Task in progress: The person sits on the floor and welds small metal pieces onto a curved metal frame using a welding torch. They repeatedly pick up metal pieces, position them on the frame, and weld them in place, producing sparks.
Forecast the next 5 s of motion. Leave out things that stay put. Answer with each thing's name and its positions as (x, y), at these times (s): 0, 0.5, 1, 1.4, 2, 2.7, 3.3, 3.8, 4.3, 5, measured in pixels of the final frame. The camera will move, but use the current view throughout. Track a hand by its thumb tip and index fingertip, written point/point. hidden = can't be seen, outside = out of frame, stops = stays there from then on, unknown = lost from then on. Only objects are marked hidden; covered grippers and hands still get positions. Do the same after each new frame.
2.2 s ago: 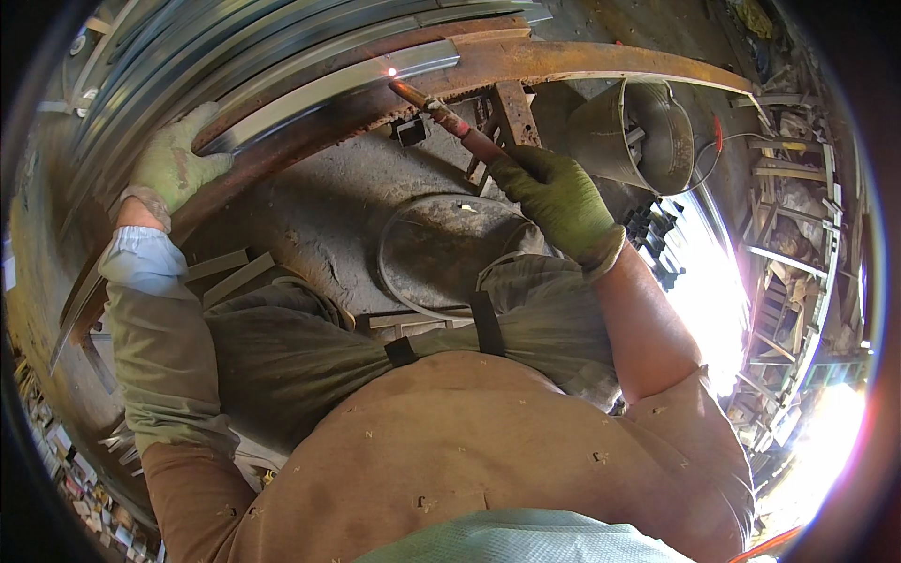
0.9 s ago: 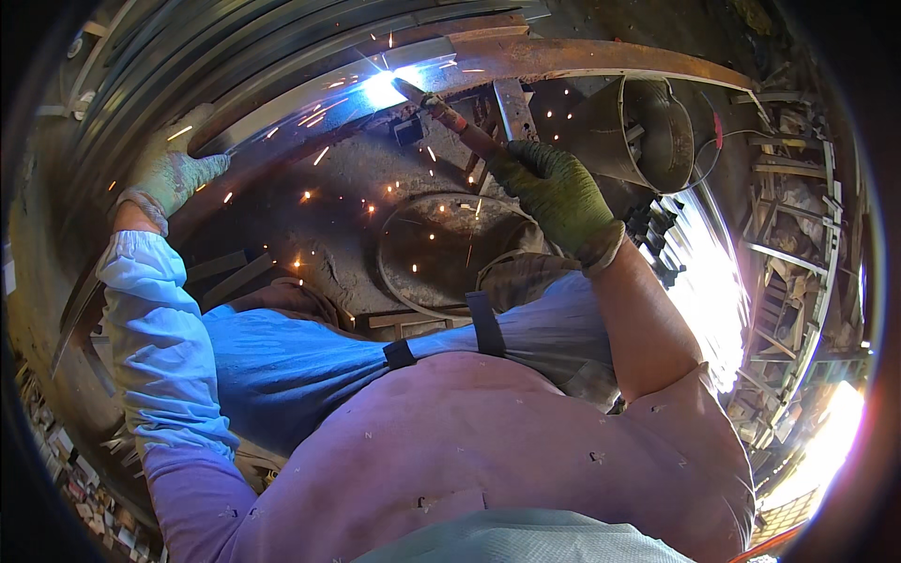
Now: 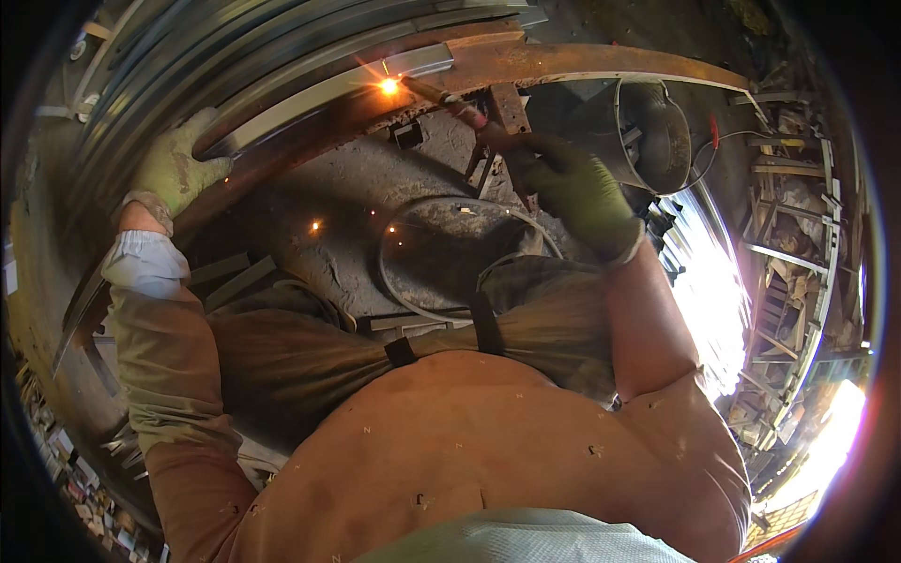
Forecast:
welding torch with red handle: (476, 121) (624, 166) (556, 126) (498, 86) (547, 100) (639, 147) (657, 137) (679, 119) (622, 101) (515, 118)
long silver square metal tube: (242, 135) (237, 135) (218, 143) (195, 166) (242, 142) (231, 183) (229, 158) (236, 141) (231, 142) (220, 160)
left hand: (221, 162)/(212, 111) (213, 160)/(204, 110) (203, 165)/(195, 122) (189, 185)/(177, 147) (252, 172)/(239, 125) (274, 154)/(271, 132) (270, 155)/(256, 112) (265, 133)/(275, 84) (261, 131)/(264, 76) (374, 165)/(352, 78)
right hand: (512, 160)/(504, 149) (632, 170)/(633, 177) (550, 138)/(556, 137) (502, 87)/(508, 84) (531, 101)/(544, 105) (645, 146)/(634, 166) (647, 137)/(644, 156) (684, 150)/(671, 147) (643, 148)/(625, 122) (544, 155)/(538, 134)

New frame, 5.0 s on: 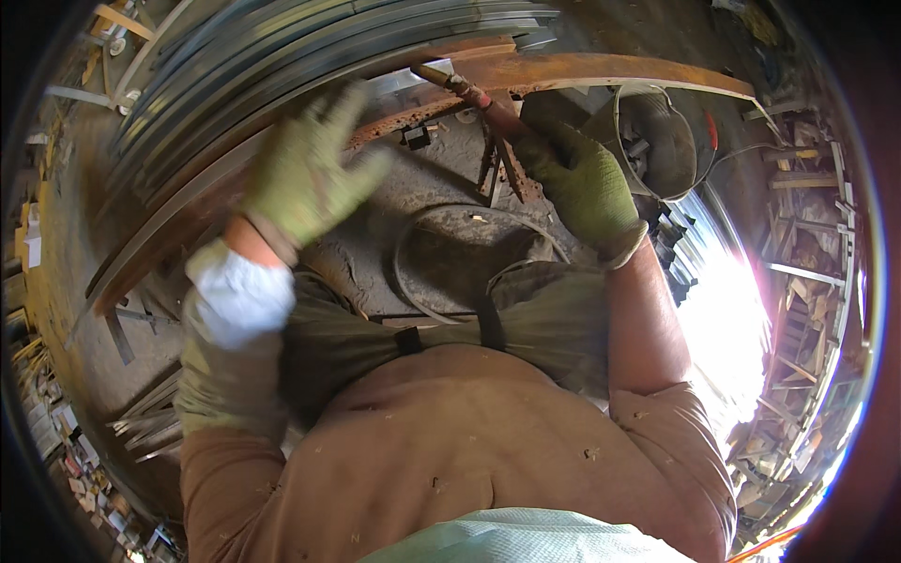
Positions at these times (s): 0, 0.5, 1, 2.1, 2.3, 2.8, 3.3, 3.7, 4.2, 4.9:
welding torch with red handle: (496, 114) (459, 127) (458, 119) (461, 121) (459, 121) (460, 118) (465, 116) stops
left hand: (377, 155)/(361, 85) (473, 217)/(456, 127) (486, 211)/(460, 123) (485, 208)/(462, 118) (491, 212)/(475, 118) (483, 210)/(466, 118) (489, 205)/(466, 118) (486, 206)/(462, 121) (488, 205)/(462, 114) (487, 201)/(459, 110)
right hand: (518, 142)/(521, 129) (492, 156)/(496, 141) (493, 152)/(498, 136) (489, 148)/(484, 131) (490, 149)/(483, 131) (493, 148)/(493, 135) (494, 143)/(495, 132) (490, 145)/(492, 131) (492, 140)/(493, 130) (491, 136)/(493, 130)

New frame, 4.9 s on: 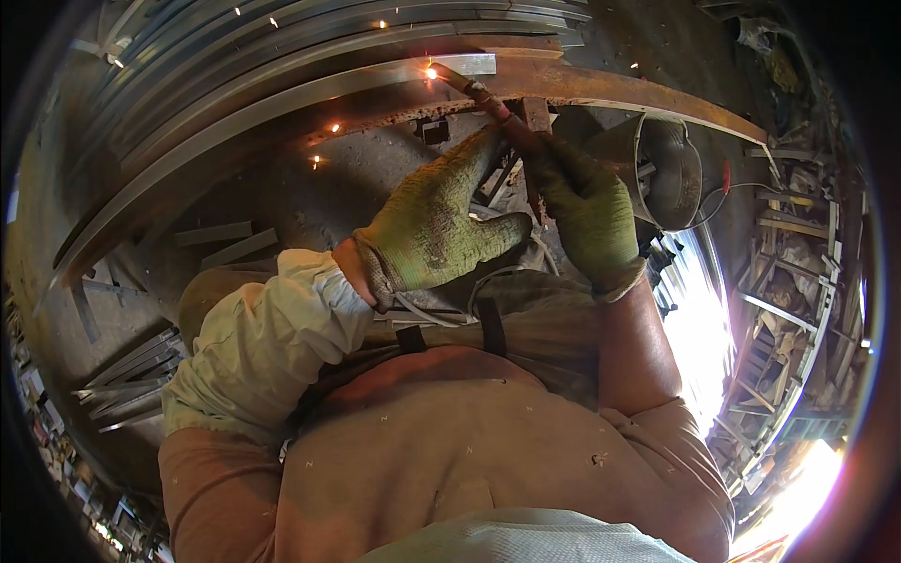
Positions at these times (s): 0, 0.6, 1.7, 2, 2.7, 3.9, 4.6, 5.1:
welding torch with red handle: (508, 120) (508, 116) (508, 116) (510, 109) (509, 108) (480, 153) (487, 161) (545, 114)
left hand: (519, 227)/(510, 122) (519, 226)/(513, 122) (520, 221)/(507, 118) (525, 218)/(516, 116) (525, 220)/(515, 117) (410, 121)/(431, 68) (371, 140)/(390, 86) (249, 123)/(237, 73)
right hand: (535, 157)/(531, 145) (534, 157)/(532, 139) (530, 153)/(526, 137) (534, 150)/(534, 132) (534, 148)/(530, 131) (522, 185)/(515, 160) (516, 195)/(511, 168) (571, 155)/(564, 125)

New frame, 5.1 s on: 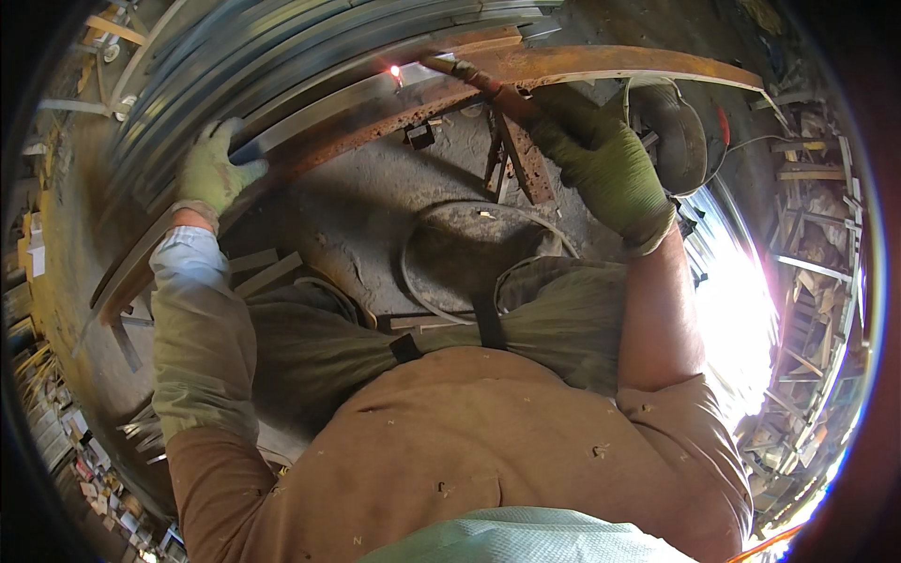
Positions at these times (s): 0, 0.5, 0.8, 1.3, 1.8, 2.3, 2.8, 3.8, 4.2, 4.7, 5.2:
welding torch with red handle: (501, 96) (474, 107) (471, 107) (473, 108) (513, 74) (524, 69) (531, 71) (500, 92) (484, 113) stops
left hand: (254, 158)/(236, 117) (209, 117)/(184, 88) (196, 123)/(171, 97) (194, 125)/(168, 97) (255, 162)/(241, 127) (258, 163)/(251, 143) (262, 166)/(254, 135) (345, 157)/(331, 92) (492, 202)/(471, 106) stops
right hand: (532, 126)/(526, 102) (500, 134)/(504, 115) (492, 132)/(498, 112) (489, 135)/(495, 113) (534, 103)/(528, 87) (546, 94)/(537, 81) (552, 96)/(546, 84) (528, 118)/(525, 101) (508, 138)/(510, 124) (505, 133)/(508, 117) (502, 130)/(499, 114)

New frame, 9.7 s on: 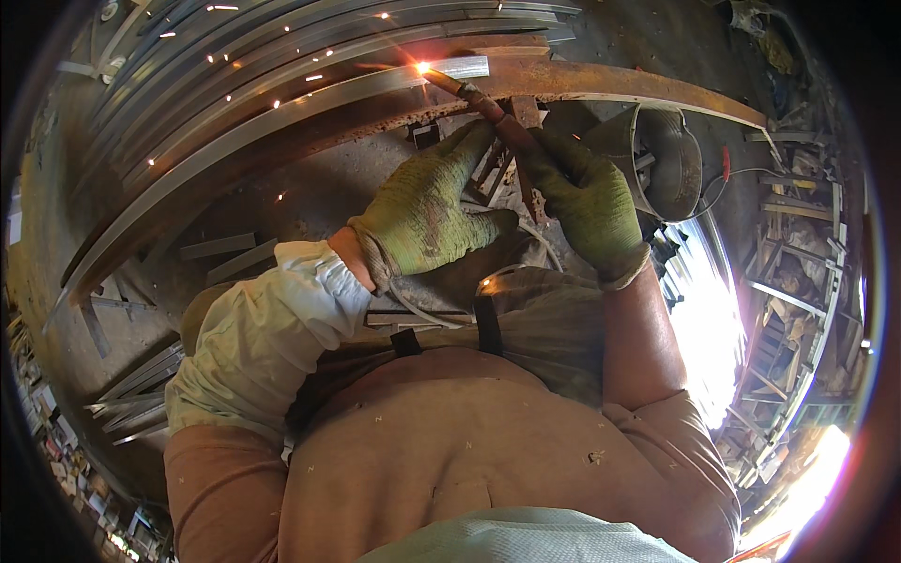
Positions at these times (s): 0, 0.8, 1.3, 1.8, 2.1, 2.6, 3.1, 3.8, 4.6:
welding torch with red handle: (505, 124) (507, 127) (507, 128) (505, 129) (506, 130) (506, 132) (508, 128) (508, 126) (562, 92)
left hand: (504, 222)/(502, 118) (499, 216)/(501, 119) (505, 225)/(500, 122) (507, 229)/(503, 126) (505, 226)/(505, 128) (510, 232)/(507, 140) (506, 226)/(512, 133) (505, 228)/(508, 133) (296, 117)/(286, 98)
right hand: (528, 158)/(520, 136) (528, 158)/(519, 135) (528, 153)/(519, 138) (527, 158)/(523, 142) (529, 164)/(527, 143) (531, 162)/(525, 144) (533, 157)/(525, 145) (532, 160)/(529, 140) (582, 122)/(569, 105)

